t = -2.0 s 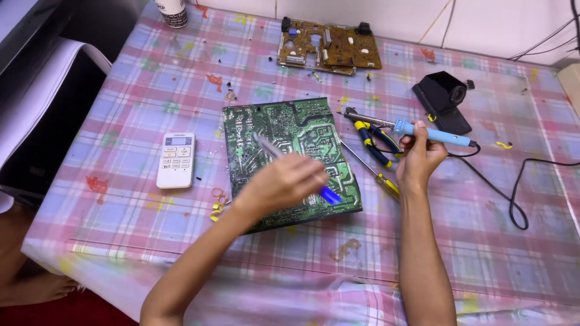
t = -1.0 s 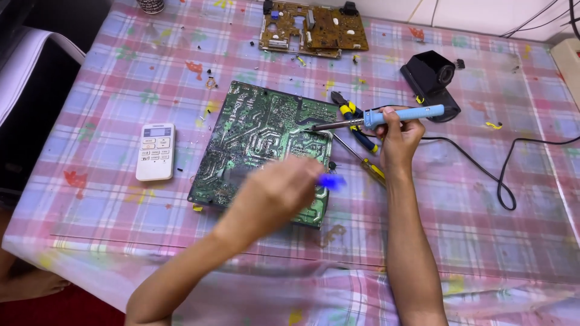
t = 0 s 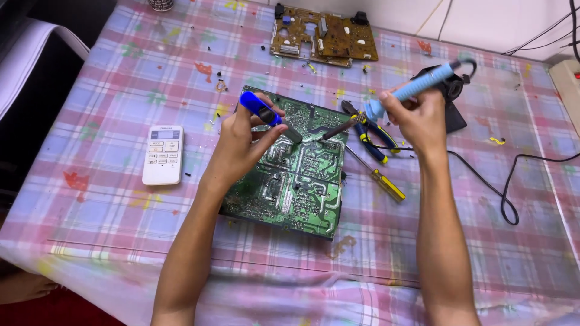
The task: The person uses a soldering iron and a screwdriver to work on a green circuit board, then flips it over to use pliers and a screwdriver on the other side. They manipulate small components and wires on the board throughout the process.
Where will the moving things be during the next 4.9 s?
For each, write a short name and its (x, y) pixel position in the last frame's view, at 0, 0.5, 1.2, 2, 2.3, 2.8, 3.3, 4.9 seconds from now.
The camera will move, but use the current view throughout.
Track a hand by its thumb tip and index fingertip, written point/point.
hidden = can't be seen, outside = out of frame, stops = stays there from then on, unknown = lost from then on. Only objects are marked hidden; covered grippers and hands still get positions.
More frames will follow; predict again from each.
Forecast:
green and brown circuit board with heat sinks: (281, 165) (281, 165) (281, 165) (281, 165) (281, 165) (279, 161) (279, 163) (310, 66)
light blue soldering iron: (388, 101) (374, 90) (360, 94) (399, 132) (405, 137) (512, 131) (512, 127) (487, 114)
blue and silver desoldering pump: (274, 119) (269, 120) (264, 118) (266, 117) (263, 132) (231, 232) (234, 239) (288, 14)
left hand: (282, 128)/(268, 107) (277, 128)/(264, 108) (276, 128)/(261, 106) (277, 125)/(260, 105) (280, 135)/(275, 127) (262, 225)/(273, 221) (270, 229)/(277, 227) (323, 17)/(328, 16)
right hand: (380, 96)/(385, 98) (361, 94)/(364, 88) (348, 101)/(350, 98) (401, 125)/(401, 124) (406, 130)/(408, 130) (516, 121)/(519, 122) (518, 121)/(519, 121) (436, 130)/(437, 125)

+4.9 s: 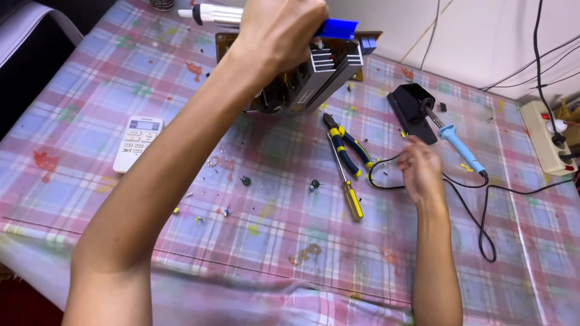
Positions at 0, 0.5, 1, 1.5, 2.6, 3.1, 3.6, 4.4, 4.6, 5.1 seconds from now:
green and brown circuit board with heat sinks: (288, 74) (269, 101) (259, 120) (254, 129) (264, 133) stops
blue and silver desoldering pump: (267, 21) (233, 21) (230, 48) (228, 61) (238, 56) (245, 148) (233, 156) (249, 165) (251, 167) (258, 172)
yellow-handled screwdriver: (346, 183) (349, 179) (362, 173) (354, 185) (352, 188) (339, 197) (329, 210) (326, 197) (319, 199) (317, 207)
left hand: (300, 28)/(304, 28) (281, 36)/(269, 24) unknown
right hand: (406, 150)/(407, 145) (358, 201)/(358, 193) (370, 184)/(369, 179) (364, 194)/(361, 183) (363, 198)/(356, 186) (358, 212)/(346, 202) (341, 232)/(332, 218) (341, 215)/(329, 197) (331, 220)/(325, 211) (324, 224)/(318, 212)

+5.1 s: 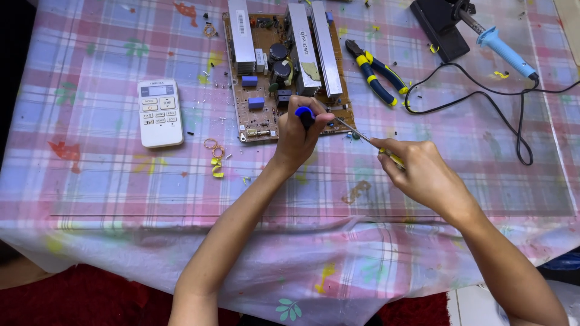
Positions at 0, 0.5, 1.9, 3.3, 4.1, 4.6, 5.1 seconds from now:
green and brown circuit board with heat sinks: (287, 76) (287, 76) (287, 76) (287, 76) (274, 68) (276, 69) (272, 62)
blue and silver desoldering pump: (307, 118) (305, 114) (301, 117) (302, 113) (299, 106) (296, 107) (284, 99)
yellow-handled screwdriver: (372, 143) (376, 147) (366, 134) (363, 134) (362, 111) (370, 119) (384, 109)
left hand: (330, 114)/(316, 113) (327, 112)/(313, 111) (322, 112)/(309, 108) (324, 106)/(311, 106) (319, 94)/(307, 98) (314, 95)/(304, 99) (300, 89)/(295, 93)
right hand: (383, 159)/(373, 149) (387, 155)/(375, 147) (384, 151)/(369, 138) (388, 160)/(369, 143) (373, 122)/(364, 116) (378, 123)/(368, 119) (395, 113)/(383, 107)

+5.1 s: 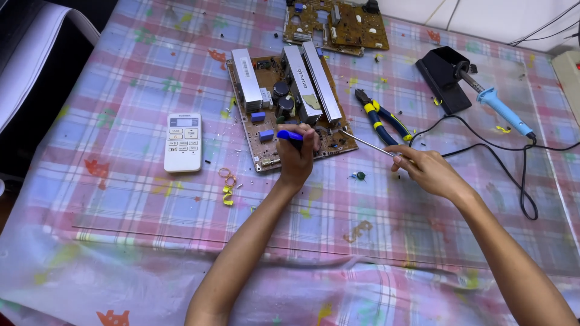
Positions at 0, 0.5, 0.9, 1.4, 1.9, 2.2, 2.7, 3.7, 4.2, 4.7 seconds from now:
yellow-handled screwdriver: (388, 153) (373, 135) (368, 145) (385, 144) (376, 151) (370, 162) (372, 166) (373, 148) (380, 143) (376, 134)
right hand: (398, 158)/(387, 151) (378, 135)/(394, 150) (374, 143)/(389, 147) (395, 144)/(398, 146) (389, 153)/(388, 154) (376, 171)/(383, 176) (379, 176)/(379, 169) (381, 160)/(375, 153) (394, 152)/(383, 144) (395, 141)/(378, 133)

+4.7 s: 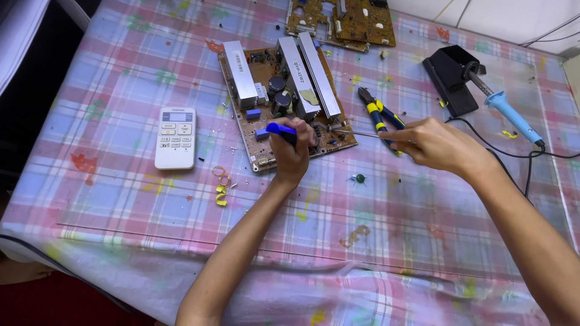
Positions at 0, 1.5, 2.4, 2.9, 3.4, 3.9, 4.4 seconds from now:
blue and silver desoldering pump: (292, 136) (288, 132) (290, 135) (291, 135) (302, 135) (310, 137) (361, 171)
yellow-handled screwdriver: (378, 136) (377, 134) (367, 141) (369, 140) (370, 155) (380, 170) (424, 195)
left hand: (302, 125)/(297, 127) (295, 118)/(293, 122) (296, 121)/(295, 123) (297, 122)/(294, 123) (309, 132)/(304, 122) (327, 139)/(323, 128) (363, 189)/(383, 184)
right hand: (398, 144)/(381, 135) (396, 142)/(379, 134) (375, 148)/(370, 152) (371, 144)/(371, 151) (373, 167)/(367, 153) (384, 184)/(380, 170) (429, 178)/(434, 160)

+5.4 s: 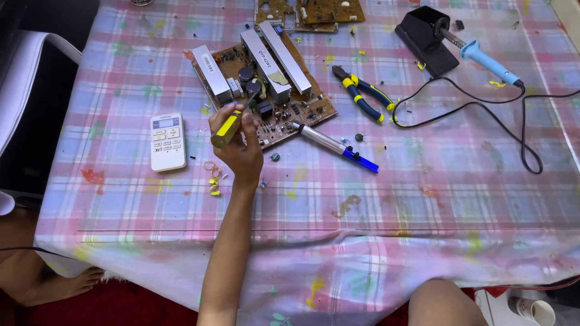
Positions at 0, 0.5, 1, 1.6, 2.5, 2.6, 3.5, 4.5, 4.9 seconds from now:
blue and silver desoldering pump: (335, 147) (335, 147) (335, 147) (330, 140) (359, 122) (360, 121) hidden (297, 89) (281, 83)
yellow-handled screwdriver: (237, 116) (241, 115) (242, 118) (238, 117) (248, 120) (252, 120) (360, 91) (403, 76) (369, 94)
left hand: (246, 119)/(231, 108) (250, 116)/(236, 105) (251, 116)/(233, 104) (252, 111)/(239, 104) (265, 116)/(246, 111) (270, 116)/(252, 112) (321, 149)/(310, 133) (315, 102)/(314, 84) (293, 83)/(279, 61)

